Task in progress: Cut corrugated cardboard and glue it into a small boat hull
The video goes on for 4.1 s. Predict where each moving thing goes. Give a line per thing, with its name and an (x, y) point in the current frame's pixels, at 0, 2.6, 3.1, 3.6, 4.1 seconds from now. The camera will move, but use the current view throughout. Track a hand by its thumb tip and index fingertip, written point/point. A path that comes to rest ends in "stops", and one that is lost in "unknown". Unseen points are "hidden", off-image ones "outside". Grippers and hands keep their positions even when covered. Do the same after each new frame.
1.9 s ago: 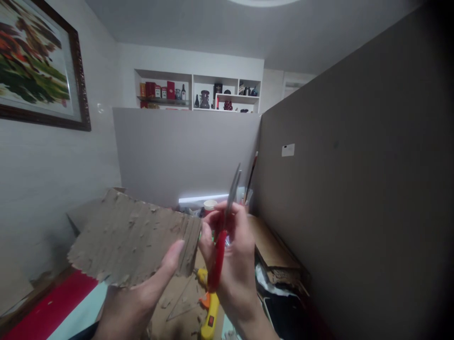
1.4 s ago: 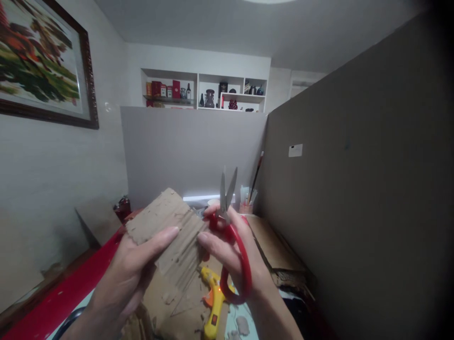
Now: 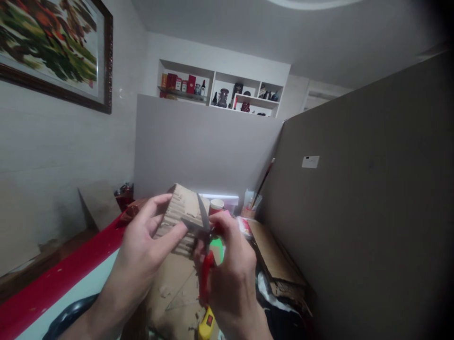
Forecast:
red-handled scissors: (209, 236) hidden (243, 221) (256, 219) (260, 215)
corrugated cardboard piece: (183, 222) (107, 209) (181, 230) (194, 219) (218, 284)
left hand: (194, 221)/(180, 198) (121, 185)/(104, 170) (189, 218)/(171, 193) (194, 219)/(188, 199) (205, 243)/(218, 236)

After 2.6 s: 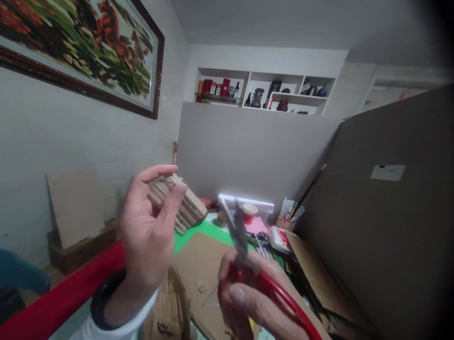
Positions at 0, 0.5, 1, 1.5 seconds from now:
red-handled scissors: hidden (306, 235) (326, 237) (327, 232)
corrugated cardboard piece: (177, 203) (232, 232) (246, 223) (273, 299)
left hand: (188, 183)/(176, 169) (242, 222)/(220, 194) (246, 223)/(236, 202) (257, 251)/(267, 246)

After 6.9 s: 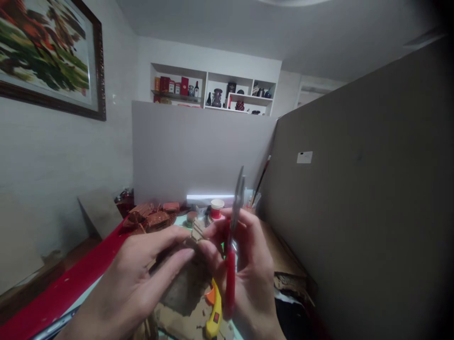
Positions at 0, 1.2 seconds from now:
red-handled scissors: (233, 236) (252, 219)
left hand: (196, 249)/(205, 248) (186, 247)/(196, 230)
right hand: (205, 241)/(219, 217) (231, 212)/(234, 210)

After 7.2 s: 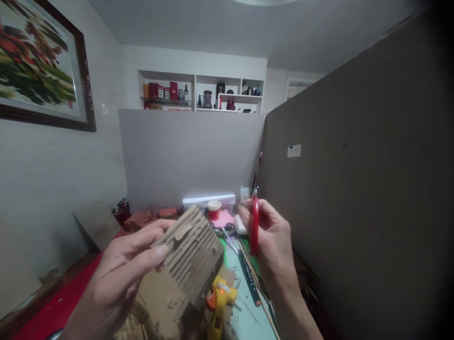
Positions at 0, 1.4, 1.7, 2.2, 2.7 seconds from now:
red-handled scissors: (255, 206) (225, 215) (244, 206) (227, 210) (235, 210)
corrugated cardboard piece: (189, 257) (185, 281) (181, 286) (170, 281) (206, 275)
left hand: (170, 239)/(185, 241) (182, 238)/(179, 254) (174, 236)/(166, 257) (165, 227)/(167, 230) (187, 245)/(183, 263)
right hand: (235, 209)/(238, 211) (209, 224)/(212, 238) (228, 211)/(229, 219) (206, 230)/(221, 223) (214, 223)/(228, 216)

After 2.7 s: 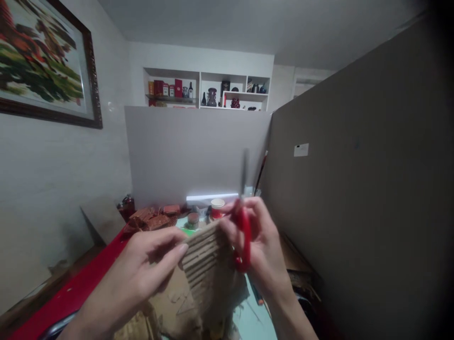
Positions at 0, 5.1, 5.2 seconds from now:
red-handled scissors: (241, 208) (199, 231) (216, 229)
corrugated cardboard piece: (211, 272) (179, 206) (167, 214)
left hand: (192, 242)/(189, 259) (164, 220)/(171, 217) (156, 216)/(167, 210)
right hand: (220, 220)/(233, 214) (212, 263)/(192, 248) (206, 263)/(197, 238)

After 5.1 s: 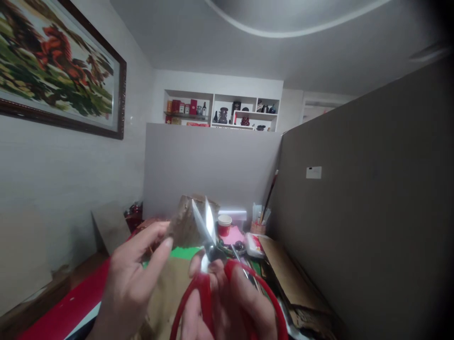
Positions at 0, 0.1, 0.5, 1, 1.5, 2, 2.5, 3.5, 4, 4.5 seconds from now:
red-handled scissors: (212, 253) (229, 253) (228, 259) (215, 267) (217, 264) (236, 257) (259, 236) (243, 249) (250, 242) (250, 238)
corrugated cardboard piece: (192, 223) (180, 231) (188, 298) (173, 318) (172, 325) (180, 330) (192, 308) (188, 304) (192, 305) (190, 295)
left hand: (178, 237)/(183, 234) (171, 233)/(181, 227) (185, 246)/(184, 267) (195, 256)/(190, 279) (203, 260)/(201, 281) (202, 252)/(195, 276) (192, 265)/(195, 261) (202, 256)/(182, 281) (199, 254)/(184, 274) unknown
right hand: (227, 290)/(204, 270) (221, 289)/(209, 260) (208, 266)/(219, 239) (214, 284)/(206, 249) (213, 279)/(207, 254) (215, 265)/(220, 247) (228, 244)/(239, 236) (215, 270)/(228, 241) (221, 245)/(235, 233) (219, 253)/(231, 236)

